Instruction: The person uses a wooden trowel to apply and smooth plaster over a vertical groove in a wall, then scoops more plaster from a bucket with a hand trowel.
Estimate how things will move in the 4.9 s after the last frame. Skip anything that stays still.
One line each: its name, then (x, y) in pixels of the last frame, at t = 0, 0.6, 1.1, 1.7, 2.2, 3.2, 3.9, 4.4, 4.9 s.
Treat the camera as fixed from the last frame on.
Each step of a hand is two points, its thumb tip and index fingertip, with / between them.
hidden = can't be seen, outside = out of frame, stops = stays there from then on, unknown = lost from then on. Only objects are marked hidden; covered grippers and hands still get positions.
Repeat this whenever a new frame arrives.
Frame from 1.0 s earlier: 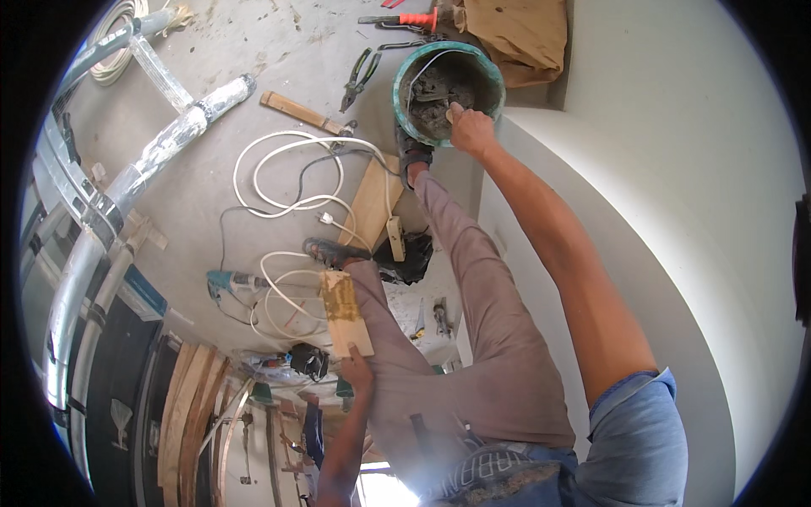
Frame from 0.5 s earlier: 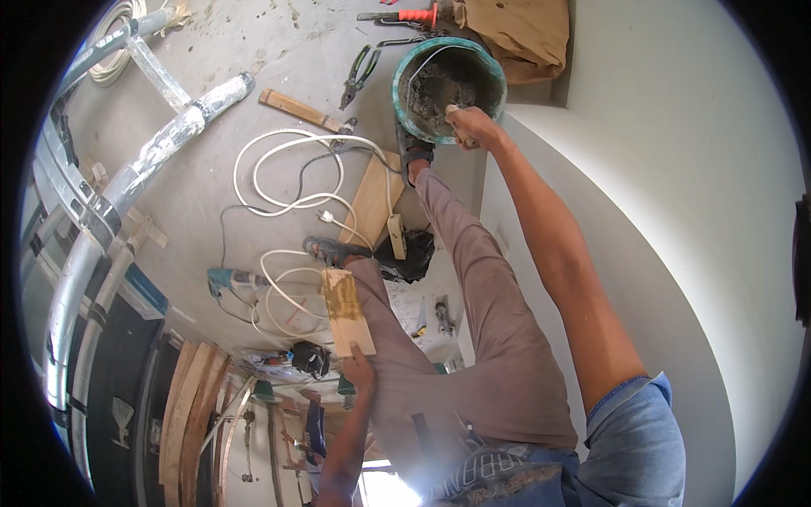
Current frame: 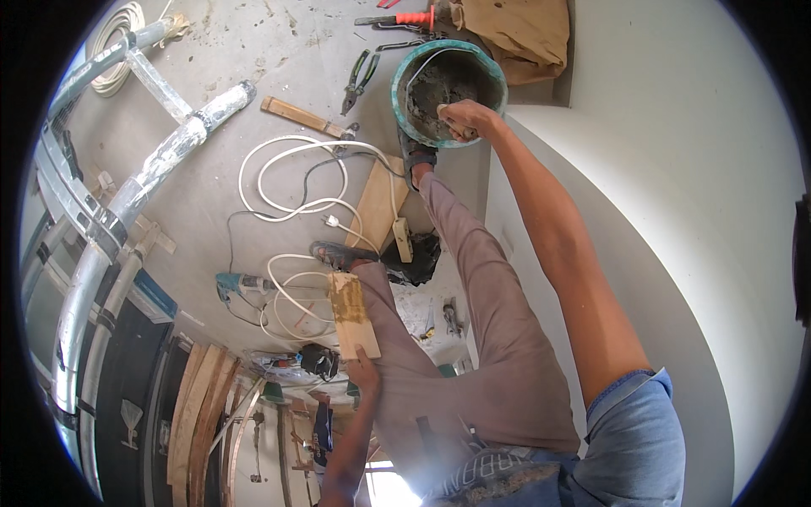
metal hand trowel with wooden handle: (441, 112) (444, 112) (449, 110) (450, 120) (454, 91) (458, 131) (456, 122) (441, 99) (460, 118)
rectangular wooden plastering trowel: (352, 316) (349, 315) (349, 313) (345, 311) (335, 314) (344, 315) (343, 309) (327, 314) (331, 312)
left hand: (357, 346)/(359, 347) (353, 344)/(353, 345) (353, 343)/(353, 343) (350, 341)/(352, 346) (338, 344)/(340, 347) (347, 347)/(348, 351) (347, 345)/(352, 346) (335, 345)/(338, 345) (338, 349)/(341, 347)
right hand: (443, 116)/(450, 129) (453, 128)/(457, 126) (455, 129)/(455, 123) (455, 160)/(458, 153) (464, 118)/(472, 109) (456, 155)/(466, 147) (445, 137)/(451, 136) (445, 114)/(454, 128) (464, 139)/(469, 133)

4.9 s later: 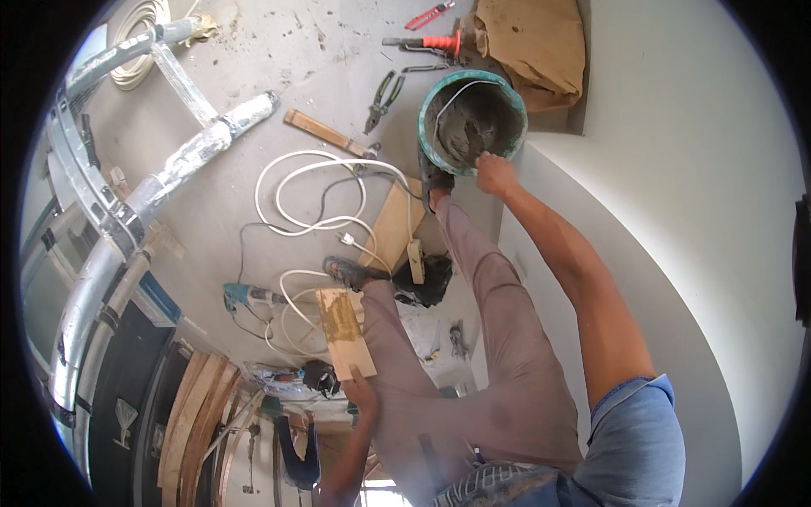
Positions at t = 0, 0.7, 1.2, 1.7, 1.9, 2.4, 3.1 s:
metal hand trowel with wooden handle: (478, 147) (471, 119) (464, 122) (503, 133) (478, 148) (479, 129) (490, 151)
rectangular wooden plastering trowel: (345, 333) (365, 333) (365, 332) (366, 332) (365, 334) (376, 329) (372, 332)
left hand: (352, 369)/(353, 368) (368, 364)/(371, 367) (370, 361)/(372, 367) (373, 362)/(375, 371) (375, 365)/(380, 374) (383, 360)/(386, 371) (380, 360)/(384, 367)
right hand: (482, 167)/(486, 161) (467, 131)/(467, 140) (465, 140)/(469, 145) (510, 152)/(510, 149) (486, 168)/(490, 169) (479, 127)/(487, 142) (495, 183)/(502, 183)

